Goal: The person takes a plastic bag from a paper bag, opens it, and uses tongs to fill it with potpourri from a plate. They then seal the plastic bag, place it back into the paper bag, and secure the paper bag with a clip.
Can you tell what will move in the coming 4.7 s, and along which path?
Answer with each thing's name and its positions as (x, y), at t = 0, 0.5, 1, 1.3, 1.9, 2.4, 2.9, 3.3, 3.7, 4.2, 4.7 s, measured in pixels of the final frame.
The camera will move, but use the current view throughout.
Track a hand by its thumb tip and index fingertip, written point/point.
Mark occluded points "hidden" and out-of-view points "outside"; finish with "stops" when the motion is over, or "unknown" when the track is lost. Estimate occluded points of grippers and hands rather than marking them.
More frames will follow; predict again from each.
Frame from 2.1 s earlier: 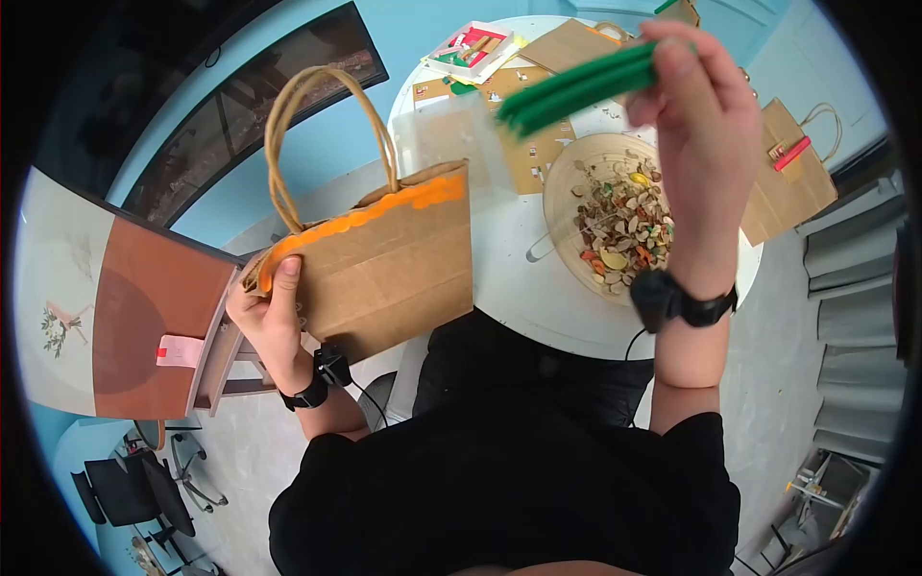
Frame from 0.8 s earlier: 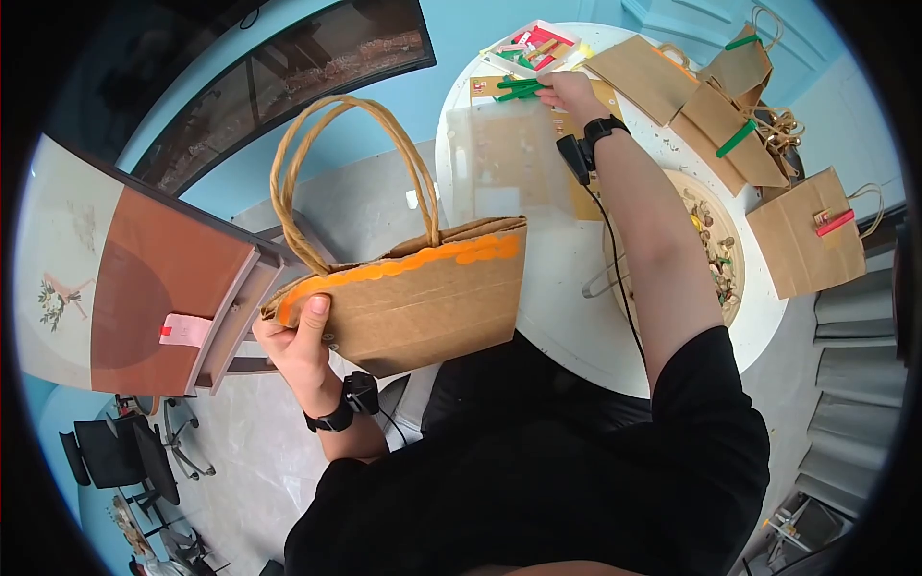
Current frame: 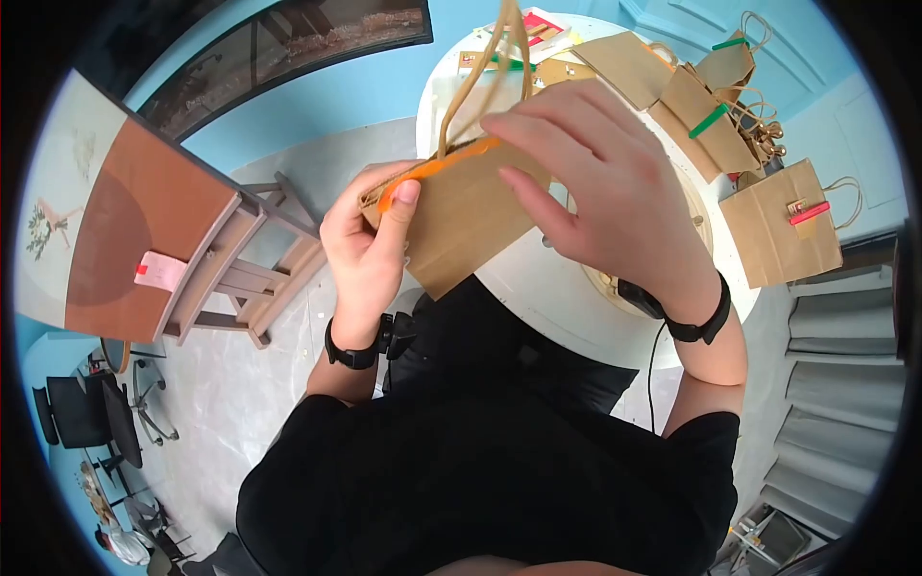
brown paper bag with orange trim: (464, 209) (459, 239) (456, 177) (416, 164) (528, 126) (612, 157) (518, 128) (584, 208) (509, 186) (514, 186) (420, 176)
zip bag with many orange dots: hidden hidden hidden hidden hidden hidden (703, 153) (701, 142) (639, 138) (648, 162) (795, 236)
left hand: (413, 179)/(414, 164) (410, 196)/(409, 173) (294, 252)/(324, 194) (276, 232)/(310, 188) outside/(402, 8) outside/(604, 7) (309, 17)/(358, 14) (424, 176)/(422, 137) (361, 165)/(363, 161) (349, 167)/(346, 157) (276, 179)/(286, 161)
right hand: (523, 162)/(504, 132) (511, 195)/(508, 169) (497, 88)/(494, 90) (533, 32)/(499, 44) (643, 129)/(607, 116) (647, 172)/(621, 160) (691, 169)/(663, 153) (703, 149)/(677, 143) (679, 187)/(657, 172) (657, 166)/(650, 158) (860, 260)/(851, 237)

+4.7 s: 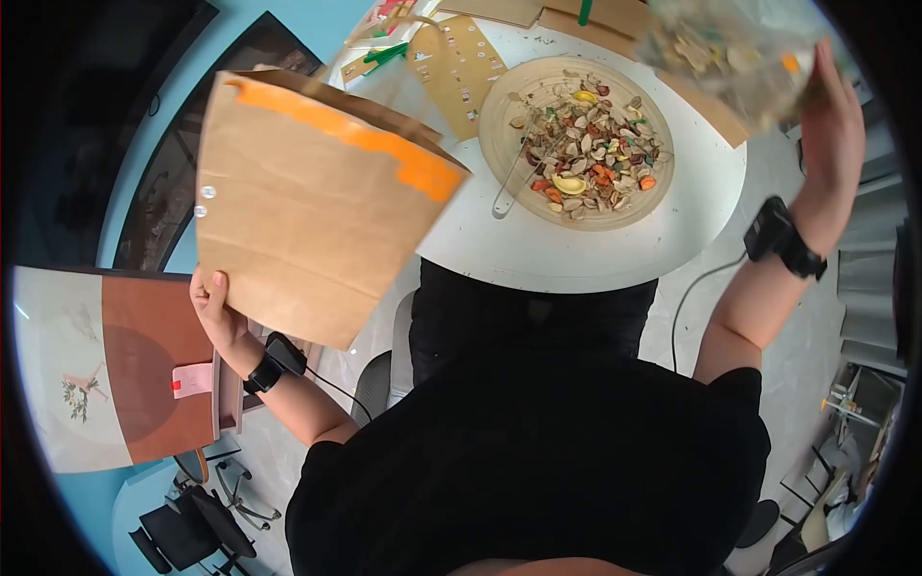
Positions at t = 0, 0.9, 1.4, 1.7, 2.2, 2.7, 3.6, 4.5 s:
brown paper bag with orange trim: (317, 209) (345, 96) (320, 54) (289, 41) outside outside (535, 9) (535, 9)
zip bag with many orange dots: (728, 58) (714, 167) (714, 167) (714, 167) (714, 167) (714, 167) (741, 155) (626, 261)
left hand: (216, 272)/(220, 253) (267, 175)/(278, 143) (246, 176)/(249, 144) (243, 173)/(244, 141) outside outside (528, 80)/(538, 77) (636, 261)/(625, 277)
right hand: (820, 53)/(797, 32) (786, 157)/(776, 157) (428, 163)/(427, 132) (392, 97)/(382, 89) (706, 144)/(691, 135) (754, 173)/(744, 158) (773, 137)/(761, 144) (641, 282)/(656, 287)

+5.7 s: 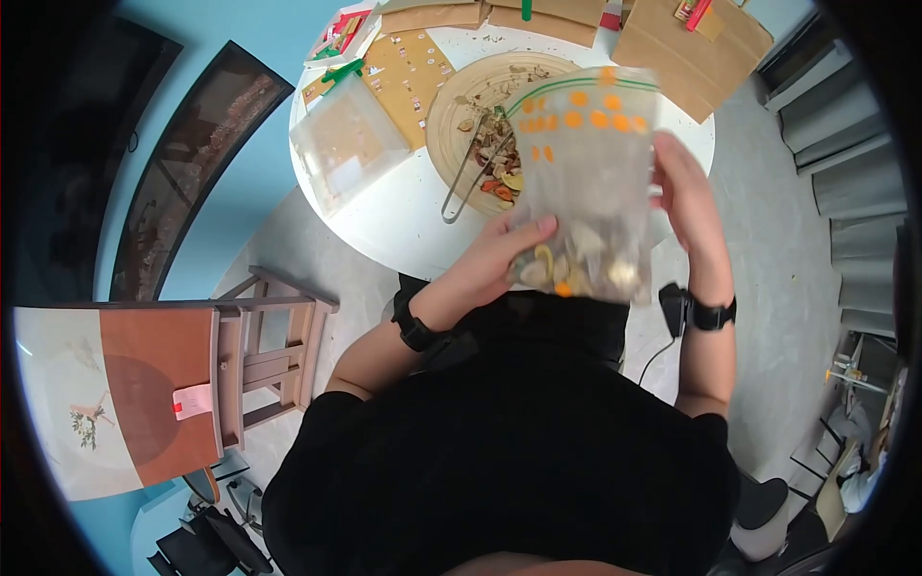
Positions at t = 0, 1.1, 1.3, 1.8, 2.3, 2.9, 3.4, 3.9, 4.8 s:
zip bag with many orange dots: (583, 187) (568, 83) (558, 84) (571, 81) (531, 180) (485, 219) (366, 220) (326, 144) (336, 139)
green sealing clip: (526, 9) (526, 9) (526, 9) (526, 9) (526, 9) (526, 9) (526, 9) (526, 9) outside
left hand: (548, 216)/(567, 206) (513, 37)/(513, 66) outside/(505, 28) (451, 48)/(474, 38) (421, 279)/(446, 210) (399, 218)/(416, 211) (283, 195)/(300, 182) (254, 129)/(265, 129) (328, 156)/(318, 138)
right hand: (658, 134)/(632, 138) (646, 39)/(639, 63) (646, 17)/(641, 39) (729, 70)/(685, 50) (616, 110)/(585, 99) (528, 161)/(512, 154) (446, 238)/(450, 241) (508, 100)/(502, 107) outside

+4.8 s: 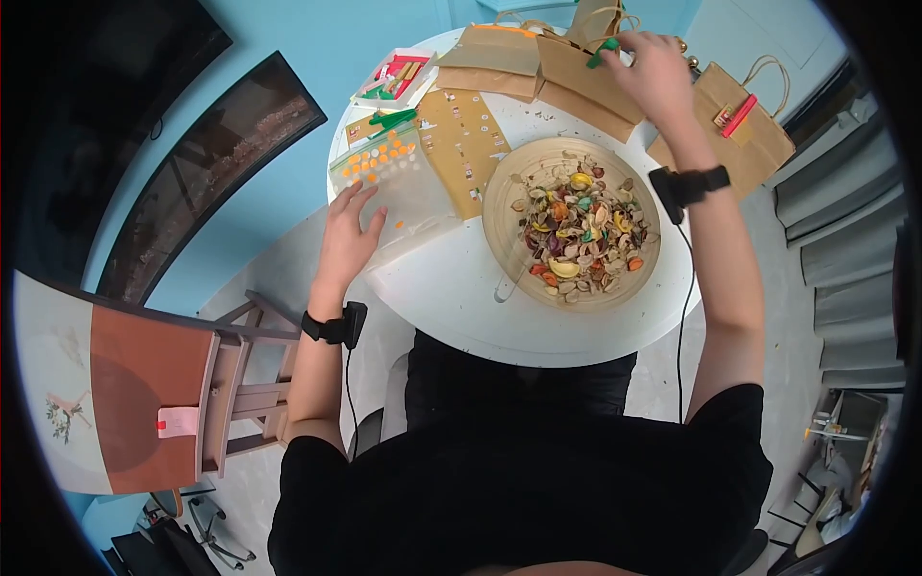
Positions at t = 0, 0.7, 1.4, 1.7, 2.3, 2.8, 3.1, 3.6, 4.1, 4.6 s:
green sealing clip: (602, 53) (422, 130) (390, 123) (390, 125) hidden hidden hidden hidden hidden hidden
plain brown paper bag: (591, 89) (591, 89) (585, 76) (563, 33) (438, 133) (480, 150) (422, 152) (347, 151) (455, 150) (560, 206)
zip bag with a few orange dots: hidden hidden hidden hidden hidden hidden (620, 308) (673, 197) (579, 342) (631, 378)
left hand: (383, 211)/(374, 189) (404, 151)/(398, 142) (371, 136)/(356, 119) (398, 133)/(378, 110) (265, 287)/(249, 200) (280, 231)/(260, 133) (229, 152)/(252, 132) (234, 219)/(258, 193) (324, 281)/(350, 222) (438, 274)/(449, 230)
right hand: (609, 52)/(622, 40) (561, 121)/(556, 113) (613, 58)/(621, 58) outside (672, 189)/(623, 174) (640, 229)/(596, 204) (626, 303)/(588, 263) (739, 220)/(705, 206) (584, 305)/(576, 273) (617, 297)/(604, 252)

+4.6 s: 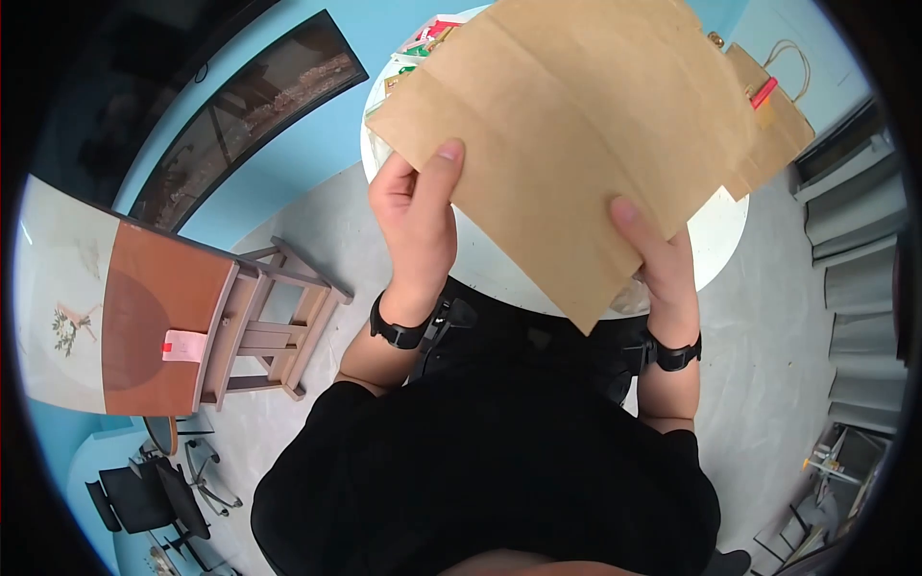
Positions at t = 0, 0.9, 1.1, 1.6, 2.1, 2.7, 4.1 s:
plain brown paper bag: (569, 137) (553, 158) (551, 150) (506, 156) (488, 111) outside (533, 72)
zip bag with a few orange dots: (628, 297) (556, 329) (574, 326) (532, 302) (541, 293) (651, 226) (597, 324)
left hand: (440, 151)/(456, 124) (506, 194)/(472, 142) (387, 190)/(373, 127) (387, 148)/(416, 120) (361, 184)/(367, 153) (448, 11)/(449, 7) (583, 297)/(569, 301)
right hand: (612, 201)/(605, 170) (558, 253)/(564, 193) (546, 254)/(560, 211) (530, 254)/(536, 227) (514, 248)/(512, 238) (671, 225)/(653, 204) (585, 320)/(603, 321)

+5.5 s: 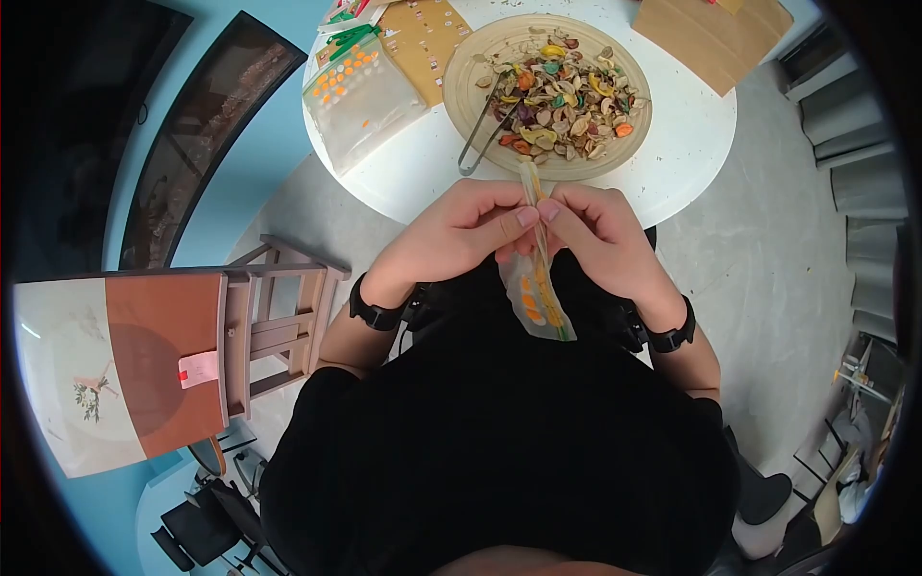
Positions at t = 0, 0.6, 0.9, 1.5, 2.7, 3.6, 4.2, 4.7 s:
zip bag with a few orange dots: (536, 259) (545, 261) (558, 252) (578, 279) (562, 98) (576, 20) (561, 133) (442, 167)
left hand: (537, 214)/(542, 235) (492, 201)/(481, 223) (508, 232)/(489, 246) (491, 295)/(510, 171) (490, 98)/(519, 141) outside/(499, 49) (474, 234)/(482, 226) (358, 142)/(382, 129)
right hand: (542, 206)/(539, 233) (591, 207)/(606, 230) (617, 194)/(637, 190) (601, 213)/(551, 180) (635, 100)/(614, 91) (712, 7)/outside (659, 83)/(629, 81) (490, 137)/(484, 138)

